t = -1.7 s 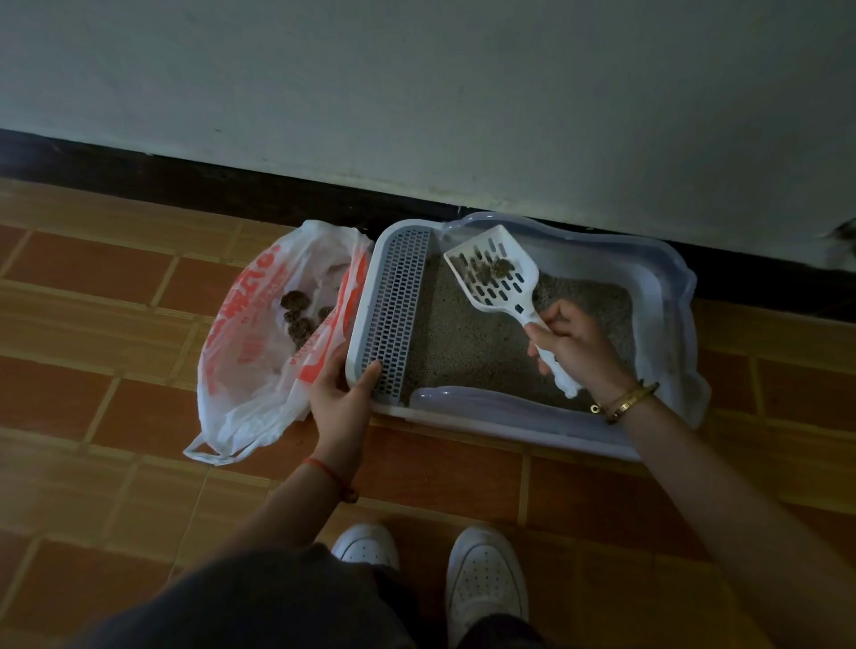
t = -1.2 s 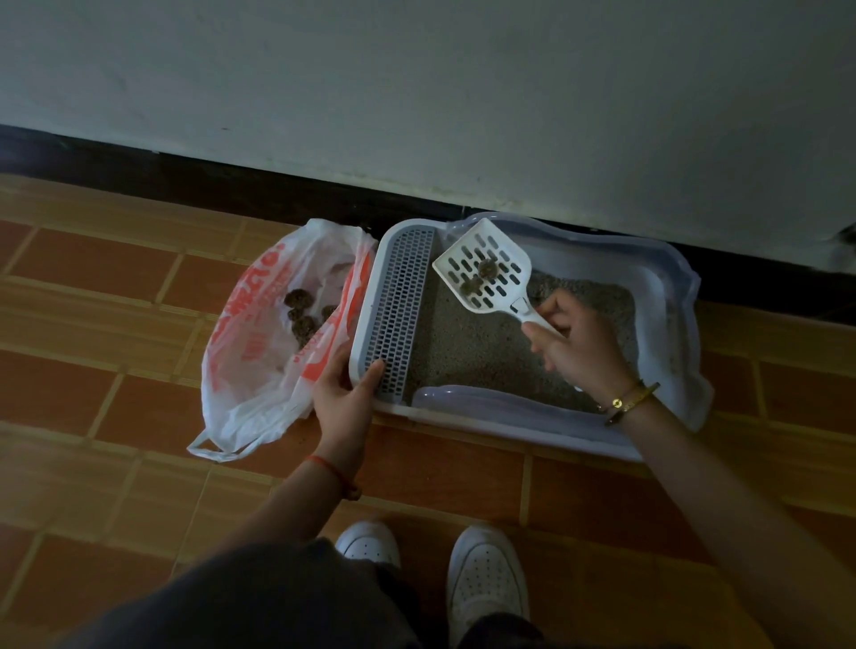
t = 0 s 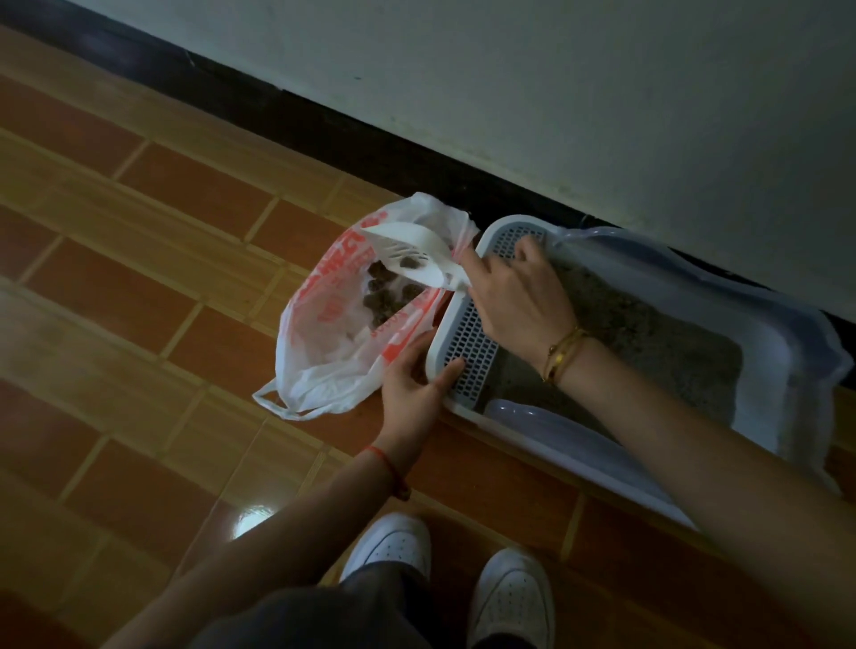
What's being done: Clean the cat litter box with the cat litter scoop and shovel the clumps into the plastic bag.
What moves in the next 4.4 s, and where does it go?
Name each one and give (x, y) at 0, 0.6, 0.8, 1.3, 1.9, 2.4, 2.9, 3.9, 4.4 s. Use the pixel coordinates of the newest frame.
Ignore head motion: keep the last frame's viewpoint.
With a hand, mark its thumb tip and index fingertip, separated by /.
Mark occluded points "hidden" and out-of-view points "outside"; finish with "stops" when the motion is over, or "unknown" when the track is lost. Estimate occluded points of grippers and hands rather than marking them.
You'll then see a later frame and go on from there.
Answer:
white slotted litter scoop: (425, 260) (510, 253) (581, 273) (634, 409) (546, 390) (543, 387) (577, 371) (465, 268) (419, 251)
right hand: (480, 301)/(473, 265) (537, 292)/(553, 286) (608, 314)/(621, 314) (678, 431)/(695, 429) (578, 419)/(592, 414) (577, 409)/(587, 407) (627, 401)/(632, 401) (506, 295)/(516, 287) (476, 278)/(467, 253)

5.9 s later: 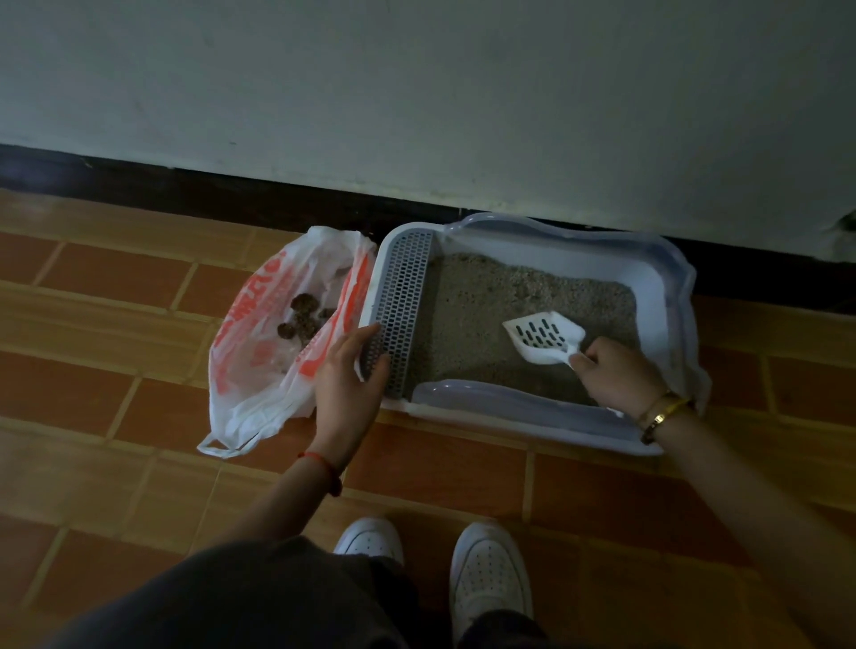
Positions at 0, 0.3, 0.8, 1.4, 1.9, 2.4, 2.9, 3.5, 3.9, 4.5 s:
white slotted litter scoop: (555, 344) (551, 316) (541, 310) (548, 292) (526, 272) (418, 256) (321, 278) (326, 265) (446, 261) (543, 324)
left hand: (383, 355)/(377, 324) (383, 359)/(378, 327) (383, 359)/(381, 328) (384, 365)/(385, 337) (384, 367)/(385, 338) (381, 370)/(385, 338) (377, 370)/(382, 341) (378, 372)/(383, 343) (373, 368)/(382, 337) (390, 368)/(400, 341)
right hand: (573, 351)/(583, 366) (565, 328)/(574, 332) (550, 319)/(556, 325) (559, 320)/(571, 329) (546, 311)/(559, 316) (446, 287)/(459, 288) (357, 292)/(347, 256) (376, 283)/(364, 255) (470, 288)/(480, 280) (566, 346)/(570, 358)

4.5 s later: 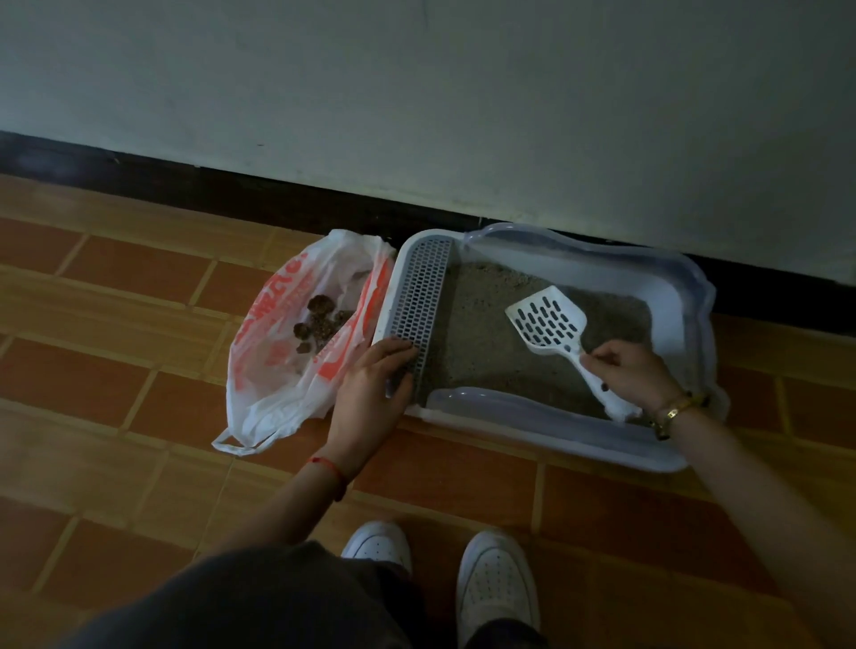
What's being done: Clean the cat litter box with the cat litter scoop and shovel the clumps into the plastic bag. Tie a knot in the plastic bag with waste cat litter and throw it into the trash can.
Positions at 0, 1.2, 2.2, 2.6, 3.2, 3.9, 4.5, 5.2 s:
white slotted litter scoop: (559, 336) (524, 360) stops
white and red plastic bag: (304, 339) (304, 339) (287, 334) (267, 334) (250, 316) (228, 307) (231, 311) (230, 262)
left hand: (406, 373)/(417, 347) (282, 364)/(285, 342) (245, 442)/(248, 443) (202, 407)/(204, 408) (135, 299)/(161, 297) (40, 257)/(83, 247) (65, 259)/(97, 250) (11, 227)/(50, 207)
right hand: (582, 358)/(586, 370) (383, 260)/(385, 253) (354, 228)/(359, 233) (338, 235)/(341, 227) (316, 214)/(317, 224) (302, 111)/(316, 140) (291, 164)/(285, 153) (341, 89)/(341, 96)

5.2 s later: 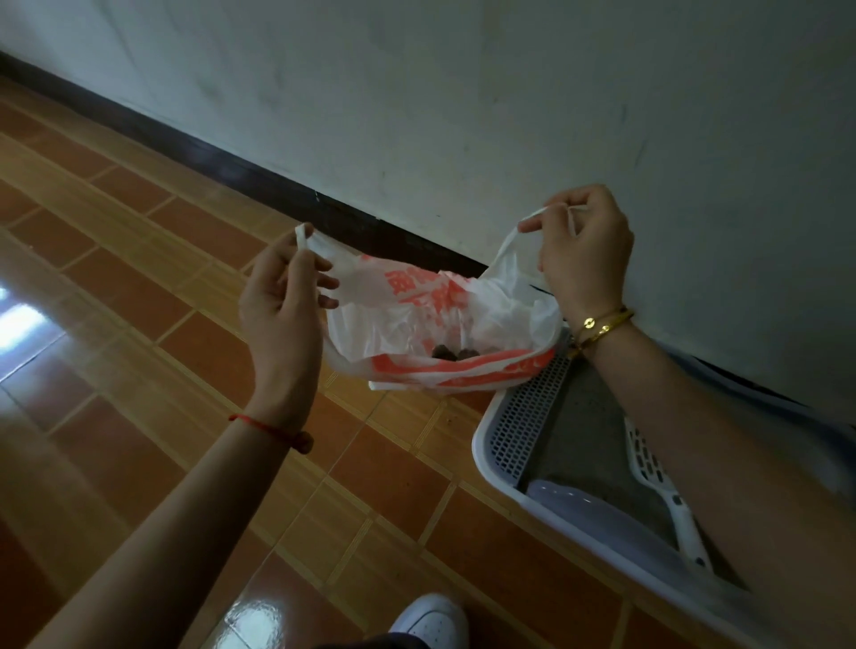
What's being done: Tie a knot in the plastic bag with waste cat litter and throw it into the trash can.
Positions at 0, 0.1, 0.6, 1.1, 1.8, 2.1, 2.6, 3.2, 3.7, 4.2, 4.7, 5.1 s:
white and red plastic bag: (436, 321) (437, 324) (431, 315) (429, 329) (447, 313) (449, 330) (433, 349) (441, 367) (432, 363) (438, 361) (426, 338) (429, 352)
left hand: (298, 255)/(320, 244) (304, 257)/(327, 242) (290, 263)/(318, 247) (333, 276)/(357, 285) (393, 245)/(403, 257) (381, 206)/(397, 205) (396, 236)/(430, 224) (437, 257)/(456, 258) (419, 251)/(442, 258) (416, 255)/(427, 278) (376, 257)/(401, 263) (310, 298)/(333, 297)
right hand: (557, 205)/(552, 209) (534, 220)/(534, 222) (560, 211)/(551, 209) (495, 249)/(506, 276) (486, 204)/(500, 225) (493, 160)/(477, 184) (457, 212)/(421, 190) (434, 247)/(439, 231) (438, 239)/(450, 240) (424, 263)/(444, 264) (462, 249)/(467, 281) (521, 284)/(521, 309)

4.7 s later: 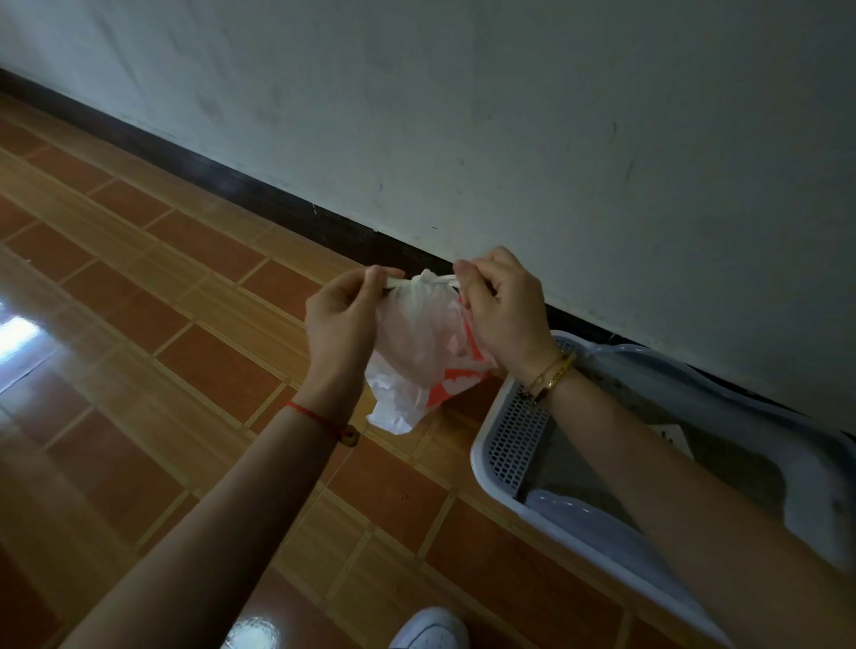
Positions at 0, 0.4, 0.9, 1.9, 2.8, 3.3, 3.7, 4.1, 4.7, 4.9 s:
white and red plastic bag: (424, 351) (427, 364) (445, 357) (435, 305) hidden hidden hidden hidden hidden hidden
left hand: (374, 271)/(398, 277) (308, 311)/(331, 310) (307, 319)/(327, 317) (366, 221)/(391, 222) unknown
right hand: (459, 262)/(464, 293) (517, 295)/(517, 320) (565, 293)/(567, 328) (498, 224)/(501, 249) unknown

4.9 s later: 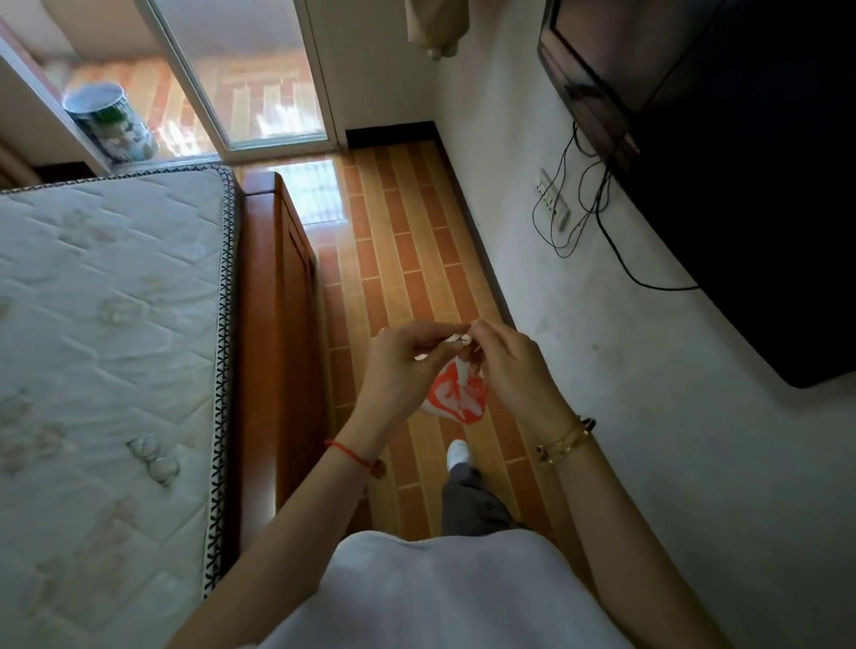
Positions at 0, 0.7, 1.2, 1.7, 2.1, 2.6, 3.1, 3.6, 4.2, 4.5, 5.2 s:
white and red plastic bag: (455, 389) (406, 154) (364, 84) (314, 9) outside outside outside outside outside outside outside
left hand: (460, 338)/(464, 328) (390, 107)/(391, 109) (350, 30)/(354, 33) outside outside outside outside outside outside outside outside
right hand: (478, 322)/(460, 341) (392, 110)/(398, 106) (356, 47)/(358, 57) outside outside outside outside outside outside outside outside

